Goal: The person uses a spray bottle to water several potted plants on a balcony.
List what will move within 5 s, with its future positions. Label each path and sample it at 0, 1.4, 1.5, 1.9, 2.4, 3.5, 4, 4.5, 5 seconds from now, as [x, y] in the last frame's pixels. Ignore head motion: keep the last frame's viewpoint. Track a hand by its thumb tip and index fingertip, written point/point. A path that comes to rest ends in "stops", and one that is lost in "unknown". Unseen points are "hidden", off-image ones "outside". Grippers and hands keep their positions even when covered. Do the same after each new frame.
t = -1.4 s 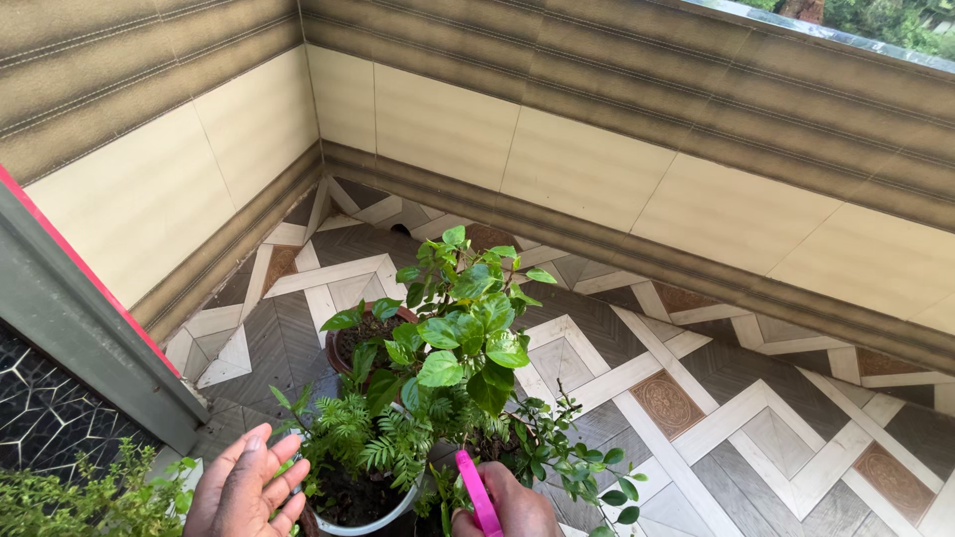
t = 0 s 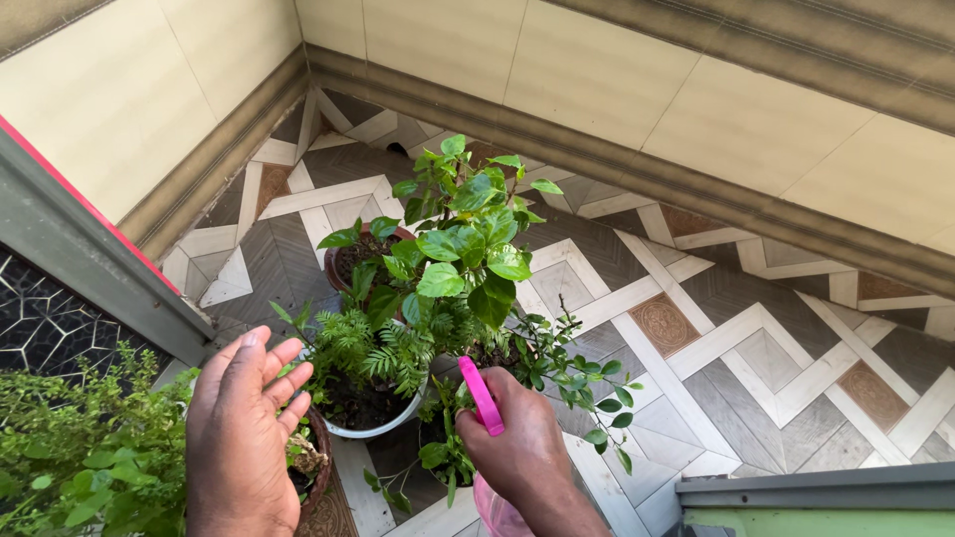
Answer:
pink spray bottle: [485, 407] [447, 436] [473, 411] [522, 383] [545, 373] [548, 358] [494, 410] [402, 471] [383, 484]
left hand: [248, 342]/[265, 333] [239, 340]/[261, 333] [240, 340]/[261, 333] [239, 340]/[259, 332] [244, 342]/[265, 332] [269, 354]/[268, 345] [221, 333]/[232, 323] outside unknown
right hand: [465, 414]/[475, 395] [442, 461]/[447, 442] [465, 435]/[467, 420] [496, 398]/[504, 393] [513, 380]/[529, 377] [525, 364]/[529, 348] [478, 422]/[476, 401] [409, 475]/[394, 465] [359, 506]/[344, 493]

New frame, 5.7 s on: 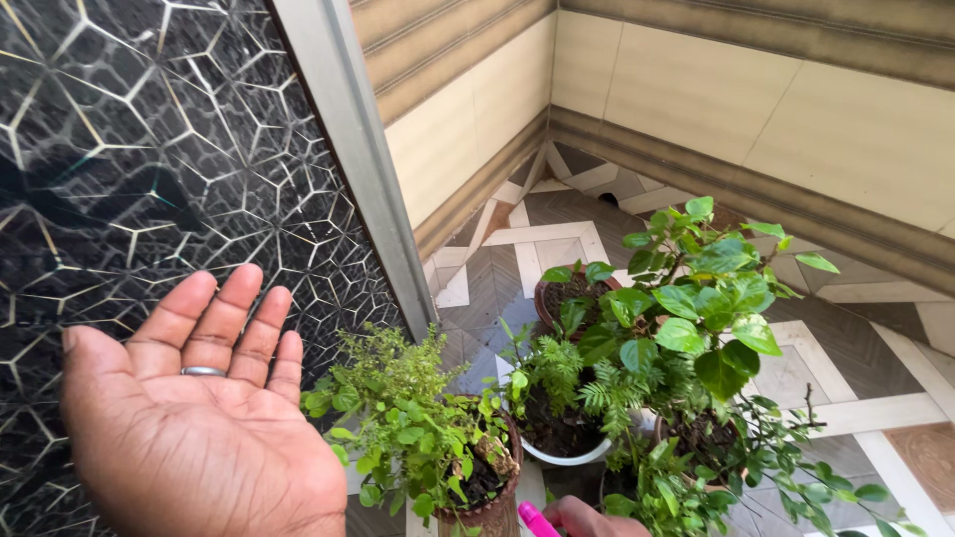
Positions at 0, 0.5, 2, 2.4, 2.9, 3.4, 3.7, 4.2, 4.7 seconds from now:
pink spray bottle: [539, 524] outside [680, 480] [685, 471] [699, 465] [696, 471] [696, 469] [707, 470] [706, 464]
left hand: [66, 344]/[201, 281] [176, 318]/[287, 278] [516, 338]/[537, 337] [544, 368]/[546, 363] [540, 367]/[535, 365] [537, 366]/[529, 368] [536, 366]/[530, 367] [544, 369]/[538, 369] [556, 367]/[552, 364]
right hand: [544, 536]/[534, 512] outside/[573, 528] [650, 485]/[653, 453] [662, 477]/[671, 452] [685, 473]/[687, 453] [683, 480]/[686, 450] [686, 479]/[689, 444] [691, 476]/[699, 455] [691, 473]/[699, 453]

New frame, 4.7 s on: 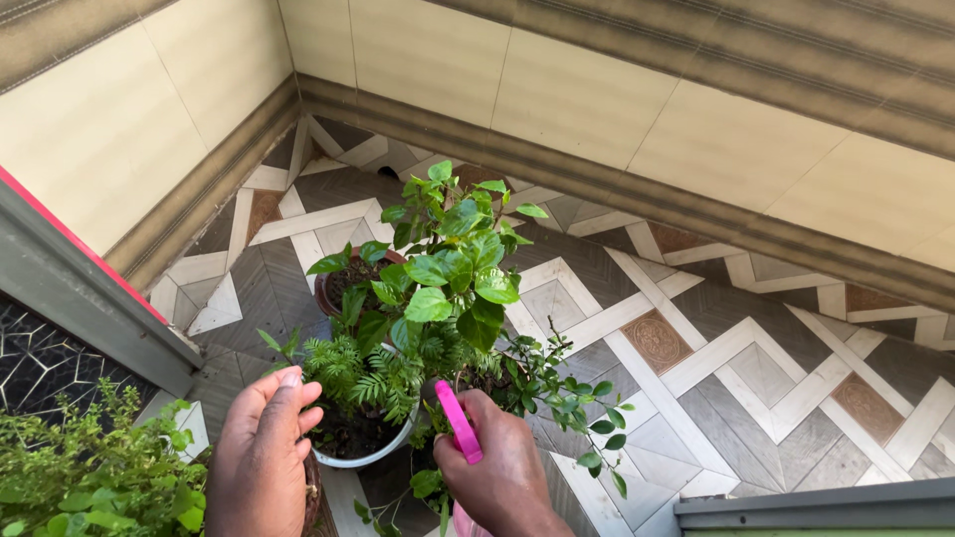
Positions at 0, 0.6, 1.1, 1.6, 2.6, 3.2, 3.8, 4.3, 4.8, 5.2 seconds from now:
pink spray bottle: [460, 427] [464, 428] [477, 420] [479, 417] [478, 420] [473, 424] [477, 436] [487, 470] outside outside
left hand: [289, 381]/[299, 375] [285, 384]/[299, 377] [285, 382]/[301, 376] [296, 383]/[303, 377] [293, 379]/[300, 379] [288, 391]/[297, 383] [307, 449]/[305, 414] [302, 498]/[286, 456] [259, 523]/[264, 489] outside/[280, 507]
right hand: [445, 442]/[455, 418] [447, 442]/[456, 421] [461, 434]/[474, 417] [464, 429]/[474, 413] [460, 432]/[470, 412] [453, 436]/[463, 410] [457, 440]/[472, 418] [463, 469]/[472, 440] outside/[480, 513] outside/[488, 521]

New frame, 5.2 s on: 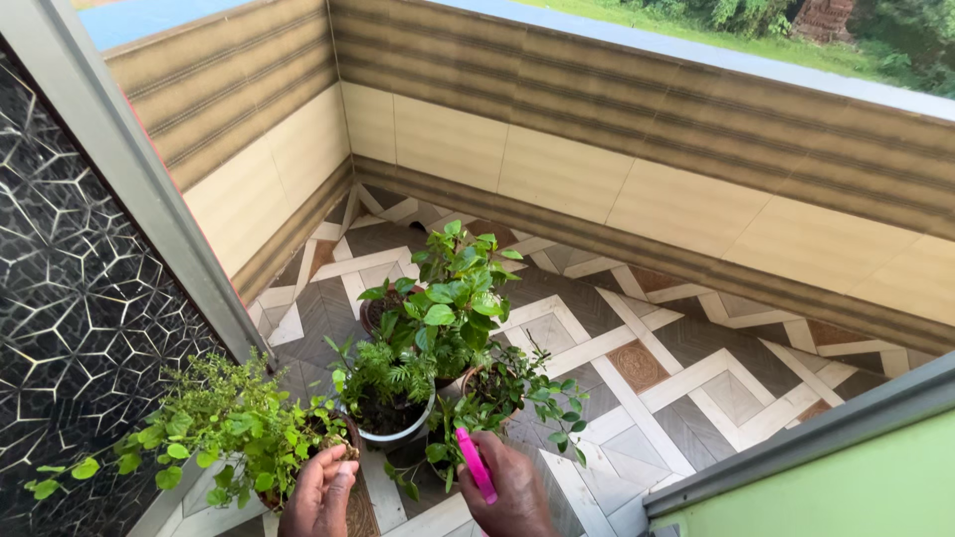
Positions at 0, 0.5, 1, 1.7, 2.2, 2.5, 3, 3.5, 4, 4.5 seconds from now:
pink spray bottle: [477, 470] [491, 459] [490, 462] [493, 456] [499, 447] [505, 446] [510, 449] [501, 448] [498, 453] [487, 425]
left hand: [343, 471]/[337, 455] [344, 461]/[342, 444] [356, 461]/[349, 445] [361, 454]/[353, 438] [362, 446]/[355, 432] [362, 454]/[353, 439] [348, 456]/[346, 445] [349, 449]/[349, 439] [344, 457]/[347, 445] [368, 421]/[368, 407]
right hand: [463, 469]/[470, 441] [475, 461]/[483, 437] [479, 462]/[485, 439] [480, 458]/[484, 432] [482, 453]/[492, 425] [485, 449]/[496, 418] [491, 455]/[500, 423] [485, 451]/[492, 420] [477, 454]/[489, 438] [469, 429]/[480, 412]

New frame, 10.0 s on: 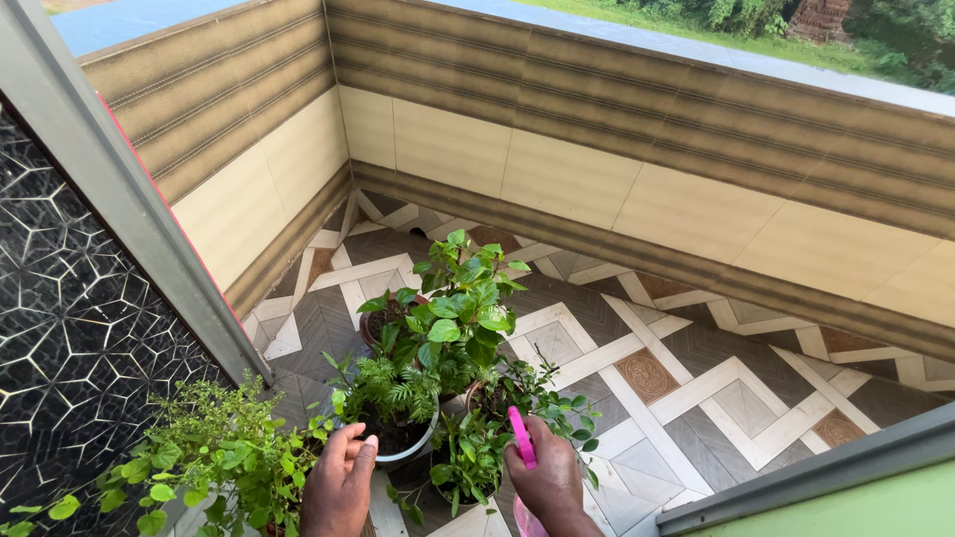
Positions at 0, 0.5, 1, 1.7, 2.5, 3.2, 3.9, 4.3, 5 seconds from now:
pink spray bottle: [522, 440] [496, 460] [473, 490] [508, 451] stops
right hand: [511, 448]/[518, 434] [490, 470]/[494, 448] [475, 507]/[469, 486] [503, 459]/[505, 443] [508, 450]/[513, 430] stops

